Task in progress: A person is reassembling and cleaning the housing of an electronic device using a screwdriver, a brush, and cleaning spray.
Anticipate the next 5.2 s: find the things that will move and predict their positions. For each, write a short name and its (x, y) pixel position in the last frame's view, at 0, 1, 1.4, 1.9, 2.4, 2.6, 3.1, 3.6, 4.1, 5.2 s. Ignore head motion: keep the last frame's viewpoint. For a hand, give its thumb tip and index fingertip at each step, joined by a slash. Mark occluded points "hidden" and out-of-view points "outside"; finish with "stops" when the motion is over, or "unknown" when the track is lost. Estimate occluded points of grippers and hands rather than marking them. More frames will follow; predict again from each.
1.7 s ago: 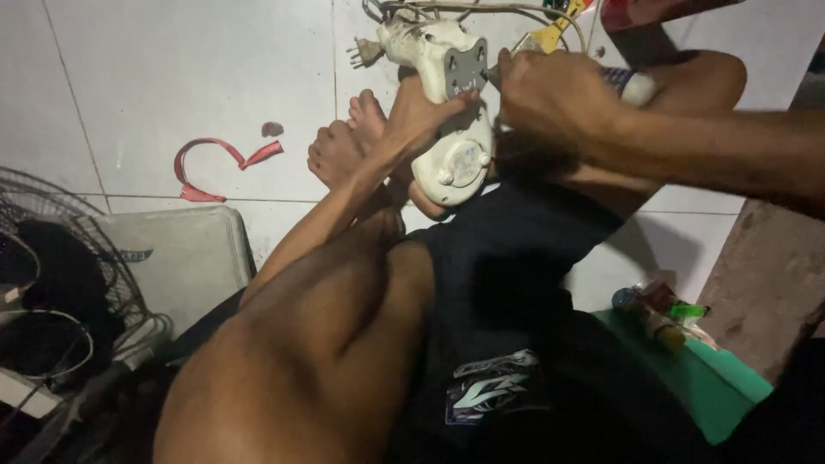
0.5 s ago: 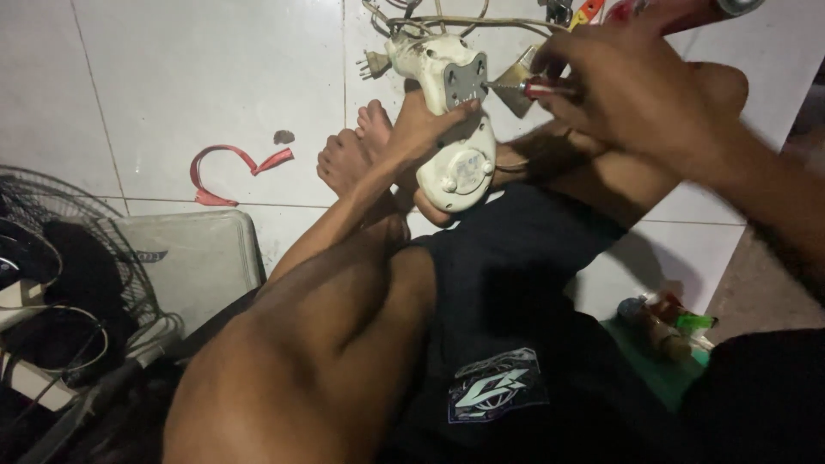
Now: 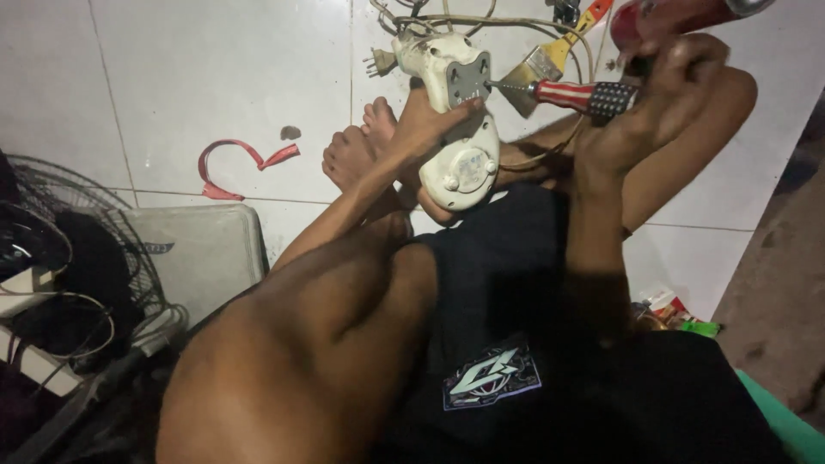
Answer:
flag-patterned screwdriver: (572, 95) (575, 110) (578, 106) (571, 93) (568, 89) (571, 95) (568, 88) (581, 111) (547, 127) (526, 133)
left hand: (474, 108)/(470, 98) (476, 110)/(472, 99) (477, 109)/(470, 105) (478, 108)/(471, 97) (476, 110)/(472, 97) (477, 109)/(472, 100) (475, 110)/(471, 99) (475, 112)/(469, 100) (468, 114)/(469, 103) (522, 159)/(550, 121)
right hand: (672, 59)/(676, 55) (543, 106)/(550, 75) (539, 90)/(580, 80) (584, 106)/(562, 80) (555, 106)/(626, 79) (601, 95)/(624, 83) (601, 107)/(666, 62) (543, 98)/(530, 90) (506, 113)/(499, 95) (512, 156)/(508, 92)

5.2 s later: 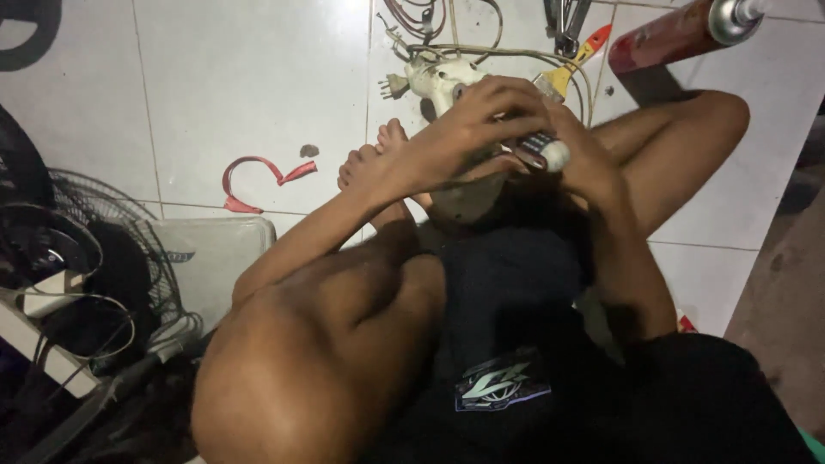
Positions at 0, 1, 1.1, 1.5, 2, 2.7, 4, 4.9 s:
white plastic fan housing: (464, 139) (489, 107) (490, 106) (474, 104) (462, 123) stops
flag-patterned screwdriver: (526, 144) (540, 149) (537, 150) (526, 142) (526, 127) (506, 103) stops
gray metal mounting plate: (460, 94) (493, 84) (495, 83) (503, 81) (476, 76) stops
left hand: (522, 165)/(547, 131) (522, 82)/(479, 50) (521, 98)/(468, 43) (480, 102)/(449, 37) (474, 102)/(434, 34) stops
right hand: (513, 165)/(509, 107) (562, 176)/(567, 161) (556, 172)/(560, 159) (530, 160)/(525, 140) (531, 148)/(512, 103) (512, 117)/(489, 87) (516, 114)/(493, 88) (511, 114)/(490, 82)

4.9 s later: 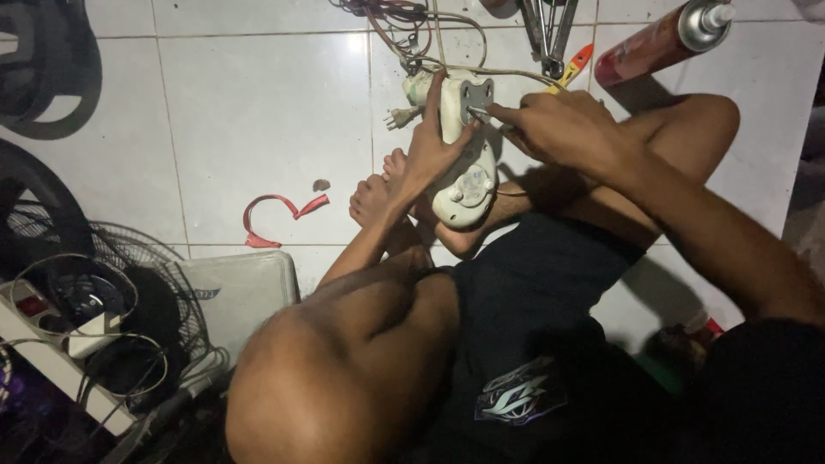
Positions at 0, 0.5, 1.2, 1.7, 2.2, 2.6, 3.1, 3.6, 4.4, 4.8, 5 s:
flag-patterned screwdriver: (503, 120) (509, 105) (540, 104) (522, 101) (536, 98) (538, 104) (514, 97) (520, 102) (521, 95) (514, 111) (522, 96)
left hand: (476, 126)/(439, 71) (478, 127)/(437, 73) (472, 128)/(439, 72) (474, 125)/(436, 71) (475, 120)/(446, 75) (470, 121)/(480, 106) (472, 117)/(478, 103) (470, 134)/(470, 80) (467, 130)/(465, 79) stops
right hand: (513, 132)/(490, 105) (519, 120)/(488, 105) (511, 115)/(498, 88) (501, 118)/(499, 114) (520, 106)/(495, 102) (497, 117)/(478, 96) (538, 99)/(559, 72) (550, 130)/(544, 106) (561, 102)/(562, 71) (517, 132)/(540, 94) (546, 109)/(573, 68)

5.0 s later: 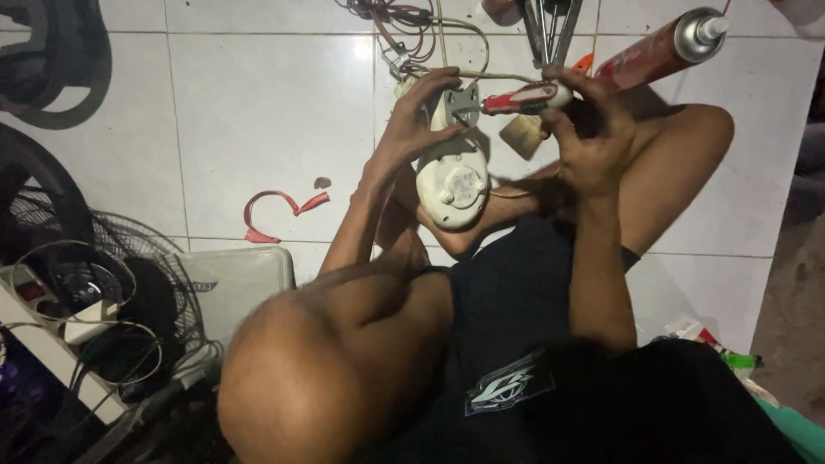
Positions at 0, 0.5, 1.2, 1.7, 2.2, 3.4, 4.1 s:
left hand: (466, 133)/(462, 86) (462, 134)/(461, 88) (465, 139)/(463, 106) (467, 137)/(463, 103) (461, 139)/(463, 108) (463, 137)/(461, 112) (463, 137)/(460, 114)
right hand: (539, 114)/(564, 74) (548, 118)/(564, 79) (540, 120)/(550, 88) (537, 112)/(556, 78) (537, 126)/(556, 77) (541, 107)/(584, 53) (533, 101)/(556, 69)

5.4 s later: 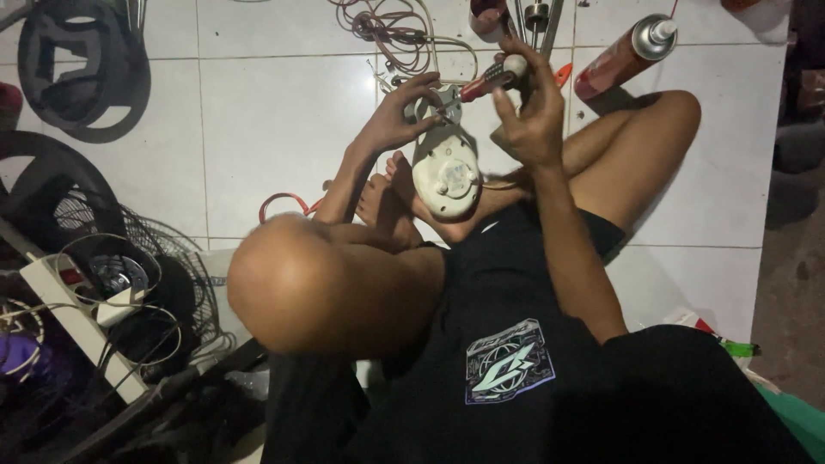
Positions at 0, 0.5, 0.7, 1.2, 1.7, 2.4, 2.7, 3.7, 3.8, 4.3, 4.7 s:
flag-patterned screwdriver: (483, 85) (502, 81) (496, 78) (495, 64) (474, 40) (456, 12) stops
left hand: (438, 124)/(436, 113) (441, 122)/(438, 114) (439, 118)/(441, 108) (442, 114)/(437, 108) (439, 104)/(427, 103) (436, 113)/(430, 104) stops
right hand: (496, 98)/(511, 47) (472, 96)/(478, 68) (467, 97)/(459, 97) (487, 106)/(503, 87) (466, 101)/(476, 93) (448, 105)/(447, 96) (451, 105)/(448, 94) (451, 105)/(445, 95) (448, 112)/(447, 84) (447, 105)/(448, 96) (447, 104)/(444, 93)

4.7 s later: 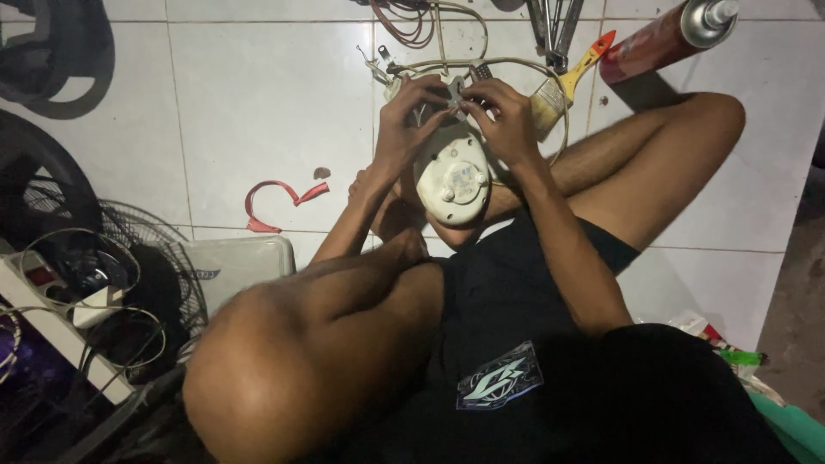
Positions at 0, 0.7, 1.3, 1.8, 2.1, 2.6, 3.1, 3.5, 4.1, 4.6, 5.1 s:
gray metal mounting plate: (452, 98) (451, 98) (448, 97) (446, 100) (445, 99) (451, 104) (450, 107) (452, 106) (451, 106) (455, 102) (477, 95)
left hand: (451, 120)/(445, 110) (451, 121)/(448, 108) (451, 122)/(447, 111) (451, 125)/(449, 107) (453, 127)/(447, 104) (452, 130)/(444, 80) (444, 138)/(443, 85) (440, 137)/(441, 77) (435, 142)/(441, 78) (443, 138)/(442, 77) (444, 140)/(442, 82)
right hand: (463, 106)/(460, 95) (459, 105)/(466, 101) (464, 120)/(460, 110) (460, 130)/(455, 109) (464, 118)/(463, 106) (523, 94)/(520, 86) (524, 95)/(528, 85) (446, 126)/(444, 106) (433, 125)/(438, 103) (441, 112)/(442, 101) (487, 102)/(485, 92)

